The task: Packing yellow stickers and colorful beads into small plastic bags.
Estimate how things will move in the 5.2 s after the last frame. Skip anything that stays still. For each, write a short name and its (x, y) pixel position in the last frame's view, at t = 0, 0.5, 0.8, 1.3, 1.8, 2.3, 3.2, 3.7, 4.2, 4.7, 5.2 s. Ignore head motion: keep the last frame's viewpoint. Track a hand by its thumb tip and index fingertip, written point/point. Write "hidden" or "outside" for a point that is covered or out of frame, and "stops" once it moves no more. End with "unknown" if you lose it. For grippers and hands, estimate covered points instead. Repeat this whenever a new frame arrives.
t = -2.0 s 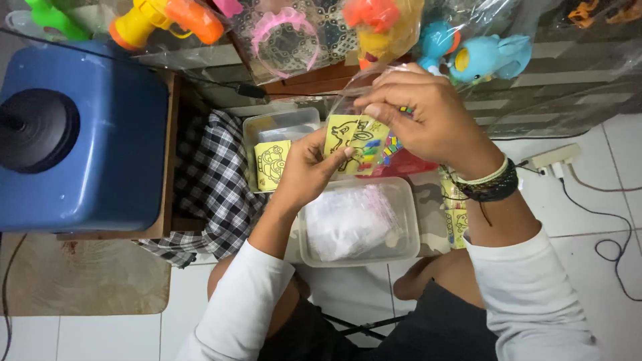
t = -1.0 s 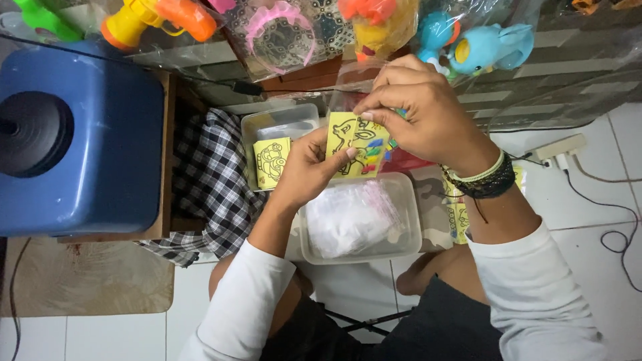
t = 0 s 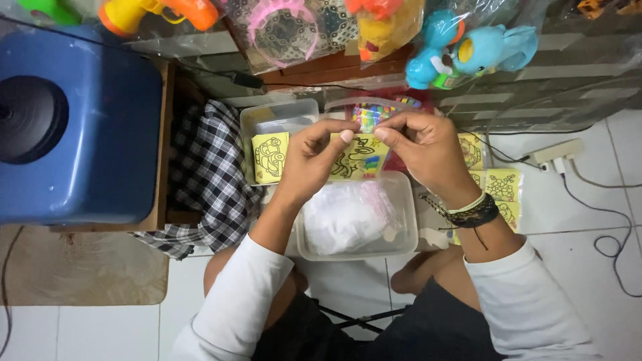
clear bag with yellow deer sticker and beads: (359, 155) (359, 159) (365, 152) (355, 145) (356, 154) (359, 145) (415, 132) (517, 160) (489, 151) (463, 163) (478, 155)
left hand: (356, 134)/(363, 125) (325, 122)/(308, 76) (357, 153)/(361, 124) (348, 136)/(352, 116) (345, 143)/(343, 139) (343, 137)/(338, 138) (316, 123)/(318, 125) (324, 148)/(323, 143) (309, 151)/(307, 146) (301, 147)/(297, 144) (294, 154)/(292, 149)
right hand: (376, 135)/(376, 130) (388, 115)/(379, 131) (391, 109)/(380, 127) (377, 142)/(379, 104) (375, 141)/(381, 141) (376, 139)/(379, 125) (457, 128)/(456, 125) (546, 160)/(552, 158) (513, 153)/(513, 150) (481, 152)/(479, 155) (505, 148)/(502, 144)

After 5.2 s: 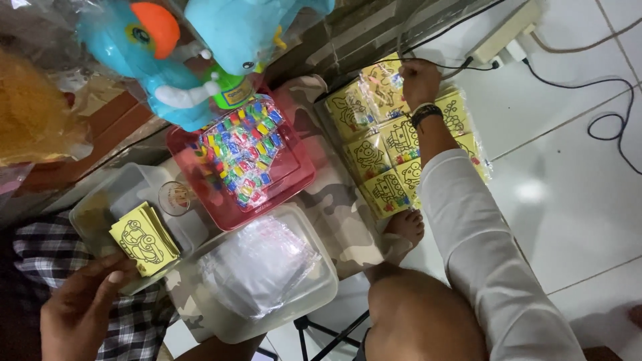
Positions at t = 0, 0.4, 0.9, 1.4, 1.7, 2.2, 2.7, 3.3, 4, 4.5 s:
clear bag with yellow deer sticker and beads: (386, 88) (367, 98) stops
small clear plastic bag: hidden hidden hidden hidden (235, 264) (239, 268) (266, 218) (209, 253) (142, 279) (145, 272)
left hand: (117, 280)/(120, 268) (162, 275)/(159, 255) (251, 253)/(244, 241) (233, 255)/(240, 250) (216, 277)/(220, 270) (237, 272)/(234, 265) (252, 264)/(253, 256) (183, 265)/(179, 243) (175, 281)/(170, 269) (163, 284)/(159, 273)
right hand: (406, 70)/(401, 67) (402, 84)/(408, 79) (366, 54)/(369, 48) (238, 238)/(235, 220) (252, 246)/(238, 231) (221, 243)/(215, 242) (247, 201)/(249, 205) (214, 230)/(211, 237) (121, 282)/(102, 256) (145, 291)/(151, 289)

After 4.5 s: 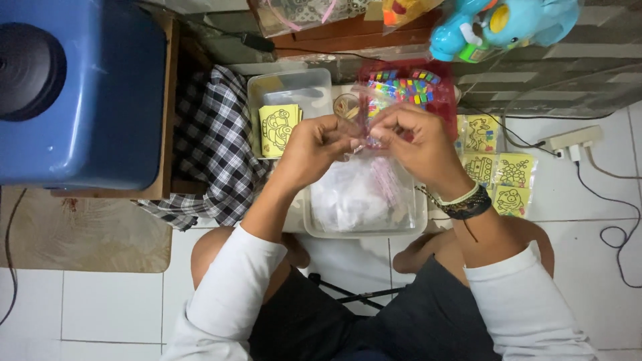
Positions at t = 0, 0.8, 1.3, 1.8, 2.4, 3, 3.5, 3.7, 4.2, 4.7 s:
small clear plastic bag: (367, 125) (275, 68) (266, 66) (259, 60) (294, 72) (370, 121) (371, 118) (377, 114) (371, 129) (367, 134)
yellow car sticker: (279, 129) (279, 129) (279, 129) (276, 131) (401, 58) (428, 69) (404, 93) (391, 105) (370, 139) (366, 143)
left hand: (357, 145)/(359, 136) (270, 91)/(268, 80) (266, 89)/(265, 76) (259, 83)/(256, 71) (291, 93)/(288, 83) (367, 138)/(371, 127) (367, 137)/(368, 127) (366, 135)/(367, 125) (370, 131)/(366, 125) (360, 144)/(361, 136)
right hand: (370, 135)/(374, 136) (285, 124)/(300, 105) (279, 121)/(297, 109) (288, 117)/(292, 114) (441, 63)/(441, 61) (456, 73)/(452, 78) (431, 84)/(437, 59) (417, 91)/(422, 78) (387, 122)/(387, 115) (386, 120)/(385, 111)

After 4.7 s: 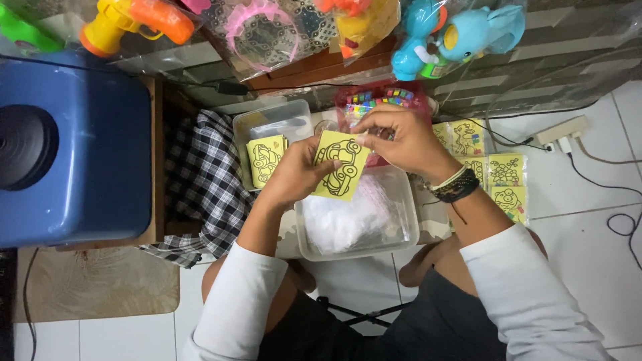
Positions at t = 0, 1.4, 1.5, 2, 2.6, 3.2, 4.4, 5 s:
small clear plastic bag: (343, 155) (311, 128) (310, 127) (308, 121) (319, 129) (340, 142) (338, 145) (278, 112)
yellow car sticker: (340, 164) (310, 145) (309, 144) (308, 140) (317, 147) (335, 153) (335, 154) (280, 125)
small strip of colorful beads: hidden hidden hidden hidden (372, 124) (370, 114) (353, 154) (291, 122)
left hand: (339, 166)/(339, 157) (311, 149)/(309, 137) (310, 147)/(307, 136) (309, 143)/(306, 133) (318, 149)/(314, 141) (333, 160)/(333, 147) (338, 158)/(340, 143) (286, 128)/(280, 112)
right hand: (358, 141)/(357, 133) (372, 143)/(372, 135) (374, 140)/(374, 138) (370, 147)/(374, 142) (384, 121)/(380, 113) (390, 103)/(386, 96) (348, 132)/(346, 123) (337, 126)/(333, 125)

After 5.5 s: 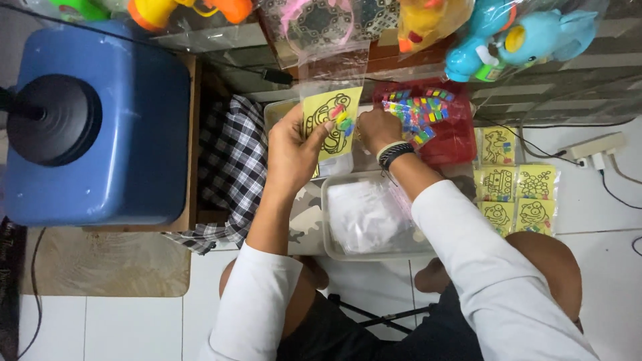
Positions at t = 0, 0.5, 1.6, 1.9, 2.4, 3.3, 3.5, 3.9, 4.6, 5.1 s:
small clear plastic bag: (331, 106) (341, 109) (399, 155) (393, 158) (390, 150) (387, 141) (387, 145) (399, 139) (390, 140) (384, 153)
yellow car sticker: (330, 122) (340, 124) (391, 161) (390, 164) (389, 159) (386, 148) (385, 153) (395, 153) (388, 149) (384, 153)
small strip of colorful beads: (342, 119) (350, 122) (401, 164) (402, 165) (404, 161) (393, 166) (393, 171) (394, 173) (390, 170) (385, 171)
small wooden stick: hidden (391, 127) (417, 140) hidden hidden hidden hidden hidden hidden hidden
left hand: (333, 126)/(329, 108) (343, 128)/(338, 113) (389, 167)/(392, 158) (388, 167)/(394, 155) (389, 164)/(394, 147) (375, 125)/(381, 116) (368, 121)/(367, 105) (386, 136)/(361, 79) (380, 136)/(385, 119) (375, 141)/(374, 134)
right hand: (371, 126)/(370, 129) (410, 127)/(412, 126) (423, 137)/(424, 134) (410, 142)/(408, 138) (414, 139)/(420, 135) (412, 129)/(412, 124) (413, 121)/(411, 130) (430, 108)/(420, 123) (410, 137)/(412, 107) (411, 139)/(413, 138)

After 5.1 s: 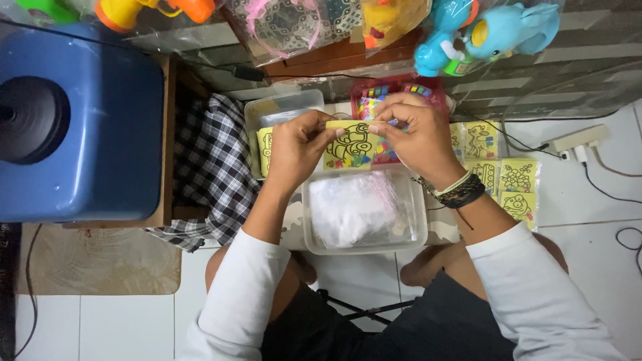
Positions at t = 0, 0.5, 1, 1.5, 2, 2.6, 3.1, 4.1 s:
small clear plastic bag: (350, 143) (356, 142) (358, 129) (373, 119) (524, 141) (489, 177) (477, 174) (477, 174)
yellow car sticker: (350, 143) (356, 142) (358, 129) (373, 119) (524, 141) (489, 177) (477, 174) (477, 174)
small strip of colorful beads: (351, 160) (361, 164) (363, 152) (389, 144) (546, 166) (498, 190) (482, 186) (482, 186)
left hand: (339, 132)/(338, 125) (335, 132)/(332, 127) (337, 132)/(334, 126) (340, 131)/(343, 122) (322, 149)/(320, 152) (312, 156)/(311, 149) (317, 175)/(320, 164) (335, 200)/(339, 198)
right hand: (373, 128)/(375, 127) (380, 118)/(378, 117) (380, 118)/(386, 116) (408, 122)/(411, 116) (557, 150)/(567, 149) (510, 183)/(505, 178) (504, 182)/(506, 183) (384, 177)/(380, 166)

